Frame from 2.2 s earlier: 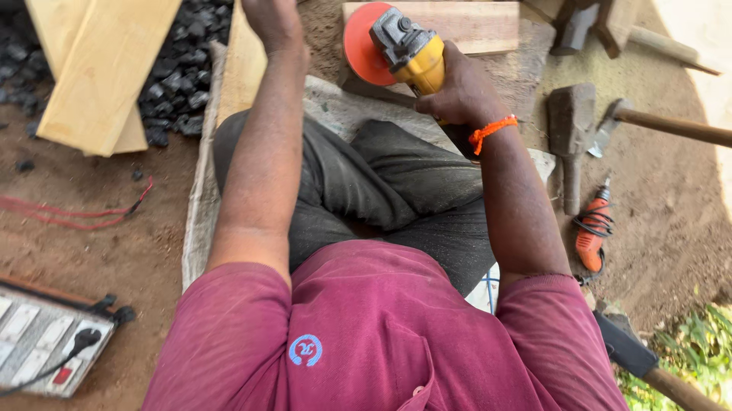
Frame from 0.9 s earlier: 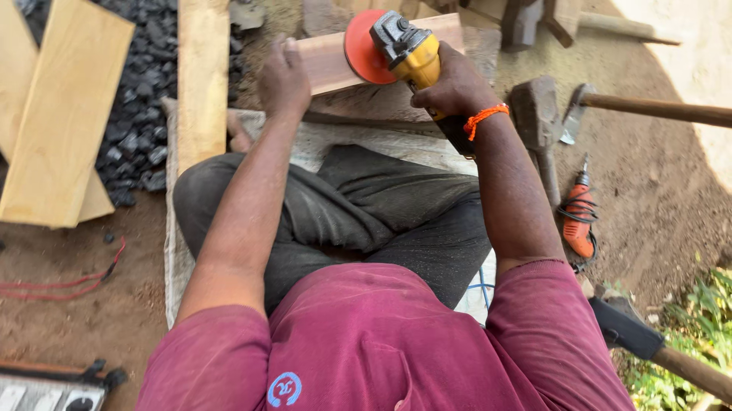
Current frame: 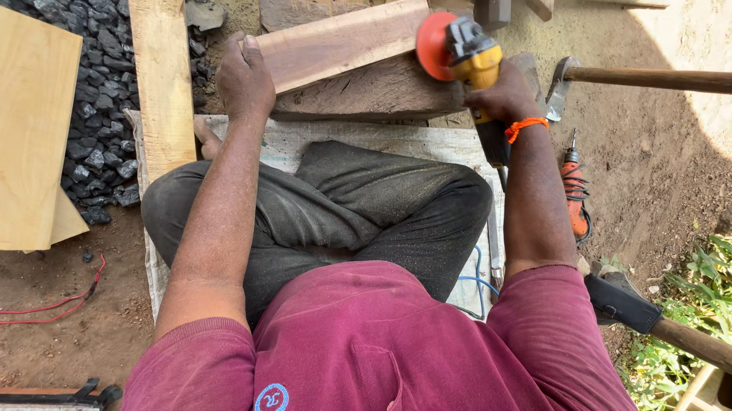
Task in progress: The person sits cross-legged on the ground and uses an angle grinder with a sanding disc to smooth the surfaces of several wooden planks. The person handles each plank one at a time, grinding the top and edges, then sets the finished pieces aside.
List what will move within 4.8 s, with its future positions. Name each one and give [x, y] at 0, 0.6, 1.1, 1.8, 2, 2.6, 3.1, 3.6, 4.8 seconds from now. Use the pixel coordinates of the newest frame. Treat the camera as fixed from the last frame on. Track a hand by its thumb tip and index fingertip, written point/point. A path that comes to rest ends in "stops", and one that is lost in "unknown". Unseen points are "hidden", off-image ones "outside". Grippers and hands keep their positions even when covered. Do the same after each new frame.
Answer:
yellow angle grinder with orange sanding disc: [479, 66] [463, 31] [516, 69] [444, 62] [406, 60] [369, 63] [354, 67] [396, 70] [350, 64]
reddish-brown wooden plank: [341, 45] [340, 45] [339, 45] [344, 52] [317, 52] [400, 40] [396, 38] [309, 58] [387, 40]
left hand: [249, 40]/[240, 36] [251, 41]/[242, 37] [289, 53]/[254, 48] [294, 75]/[273, 42] [294, 75]/[274, 42] [294, 74]/[277, 43] [287, 69]/[278, 45] [289, 78]/[271, 41] [287, 75]/[274, 47]
right hand: [463, 102]/[477, 70] [450, 73]/[463, 41] [496, 103]/[511, 74] [432, 104]/[445, 64] [407, 103]/[421, 57] [371, 113]/[384, 57] [350, 113]/[357, 51] [393, 114]/[405, 62] [355, 114]/[367, 59]

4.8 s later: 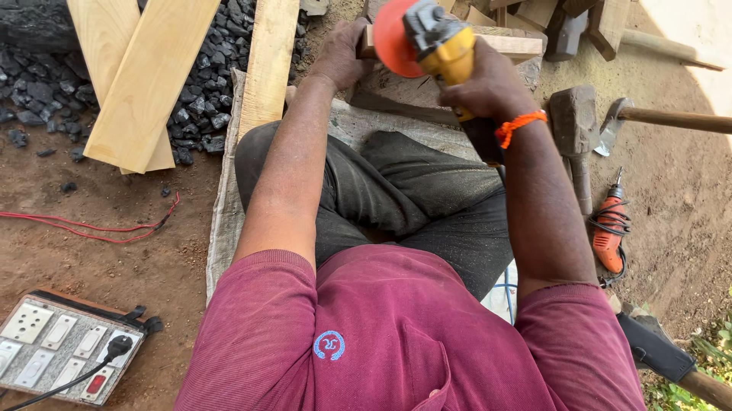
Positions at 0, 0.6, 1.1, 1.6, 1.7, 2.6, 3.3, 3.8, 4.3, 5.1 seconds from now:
yellow angle grinder with orange sanding disc: [450, 57] [516, 79] [575, 97] [461, 64] [453, 61] [575, 128] [553, 149] [562, 155] [556, 147] [546, 79]
reddish-brown wooden plank: [486, 43] [437, 52] [449, 55] [486, 48] [481, 47] [452, 61] [413, 44] [431, 13] [422, 15] [421, 35]
left hand: [378, 63]/[375, 36] [381, 69]/[378, 35] [383, 70]/[382, 39] [376, 65]/[373, 35] [379, 64]/[377, 37] [382, 75]/[381, 43] [338, 23]/[331, 23] outside/[321, 21] [364, 45]/[348, 11] [358, 58]/[349, 30]
right hand: [444, 102]/[464, 57] [497, 115]/[518, 79] [549, 123]/[568, 101] [454, 105]/[476, 61] [448, 103]/[469, 58] [555, 141]/[560, 130] [543, 166]/[531, 149] [549, 169]/[537, 149] [545, 164]/[532, 145] [520, 108]/[536, 80]

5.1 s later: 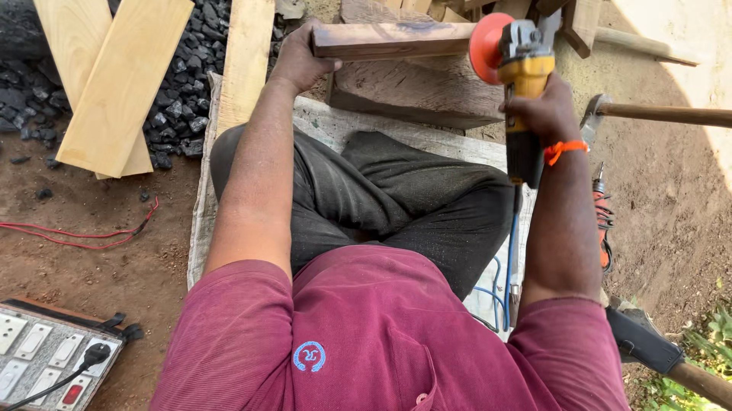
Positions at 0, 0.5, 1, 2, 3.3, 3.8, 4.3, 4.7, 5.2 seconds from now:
yellow angle grinder with orange sanding disc: [526, 78] [482, 54] [448, 52] [457, 50] [385, 46] [444, 48] [505, 57] [537, 67] [531, 85]
reddish-brown wooden plank: [400, 40] [389, 36] [349, 41] [363, 38] [410, 30] [354, 41] [404, 33] [417, 28] [403, 54]
left hand: [339, 66]/[328, 39] [343, 62]/[333, 36] [344, 63]/[335, 34] [339, 64]/[331, 38] [340, 63]/[331, 32] [340, 65]/[334, 37] [341, 68]/[333, 44] [350, 66]/[331, 39] [315, 23]/[317, 38]
right hand: [503, 107]/[517, 79] [469, 91]/[483, 61] [438, 93]/[453, 54] [445, 92]/[461, 55] [388, 89]/[401, 37] [435, 90]/[452, 49] [488, 90]/[504, 58] [517, 96]/[529, 78] [511, 116]/[534, 86]

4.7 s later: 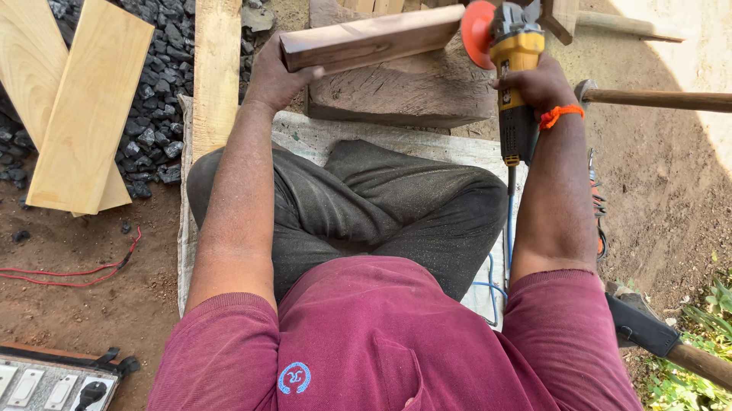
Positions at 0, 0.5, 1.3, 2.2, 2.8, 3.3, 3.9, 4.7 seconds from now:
yellow angle grinder with orange sanding disc: [516, 57] [511, 77] [462, 86] [354, 72] [468, 85] [412, 68] [398, 68] [430, 70]
reddish-brown wooden plank: [373, 40] [364, 66] [332, 66] [319, 74] [319, 74] [319, 74] [319, 74] [323, 52]
left hand: [323, 70]/[302, 44] [284, 28]/[289, 42] [274, 33]/[280, 42] [195, 34]/[209, 38] [230, 28]/[243, 32] [216, 28]/[234, 31] [237, 24]/[228, 25] [268, 23]/[269, 28]
right hand: [498, 88]/[509, 68] [493, 109]/[514, 77] [450, 116]/[467, 84] [361, 111]/[365, 62] [455, 118]/[466, 88] [411, 105]/[420, 67] [398, 107]/[407, 64] [424, 105]/[437, 71]

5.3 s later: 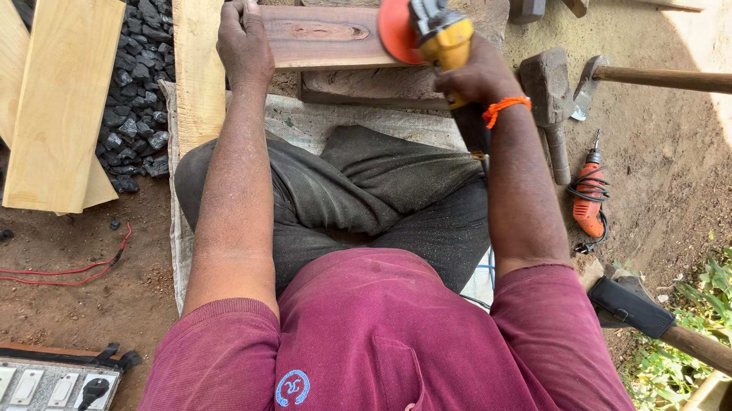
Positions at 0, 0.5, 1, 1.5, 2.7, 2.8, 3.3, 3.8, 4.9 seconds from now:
yellow angle grinder with orange sanding disc: [447, 46] [485, 71] [483, 76] [450, 38] [538, 126] [532, 123] [467, 82] [353, 38] [511, 30]
reddish-brown wooden plank: [341, 38] [366, 44] [355, 42] [352, 36] [443, 59] [440, 66] [285, 80] [283, 54] [340, 30]
left hand: [248, 4]/[253, 13] [249, 3]/[253, 10] [252, 6]/[253, 9] [248, 2]/[251, 10] [294, 83]/outside [276, 69]/outside [275, 40]/outside [292, 42]/outside [291, 53]/[267, 13]
right hand: [438, 88]/[455, 51] [476, 106]/[496, 76] [471, 113]/[486, 78] [445, 83]/[457, 45] [520, 145]/[523, 120] [512, 146]/[517, 119] [442, 116]/[458, 70] [348, 85]/[362, 25] [489, 58]/[501, 35]

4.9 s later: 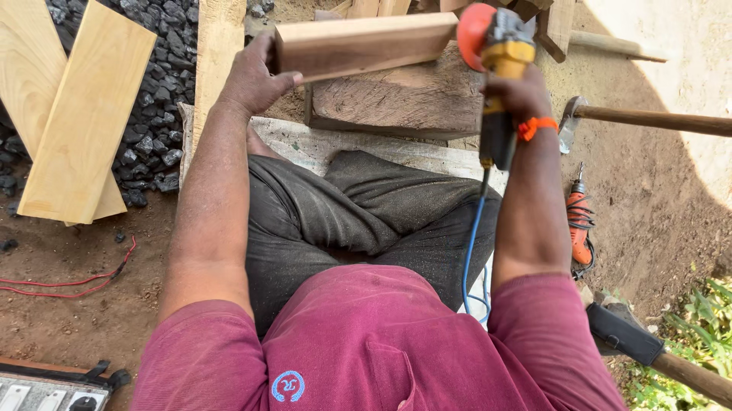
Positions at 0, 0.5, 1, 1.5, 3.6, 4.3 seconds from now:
yellow angle grinder with orange sanding disc: [507, 63] [456, 112] [366, 105] [412, 101] [522, 130] [535, 128]
reddish-brown wooden plank: [366, 46] [358, 51] [372, 43] [329, 50] outside outside
short pale yellow wooden plank: [87, 111] [87, 111] [87, 111] [87, 111] [87, 111] [81, 57]
left hand: [305, 77]/[285, 41] [281, 36]/[302, 70] [276, 30]/[299, 69] [268, 26]/[293, 57] outside [132, 113]/[51, 90]
right hand: [487, 87]/[498, 67] [437, 142]/[451, 100] [364, 142]/[373, 88] [400, 136]/[418, 90] [526, 132]/[514, 117] [529, 133]/[523, 111]

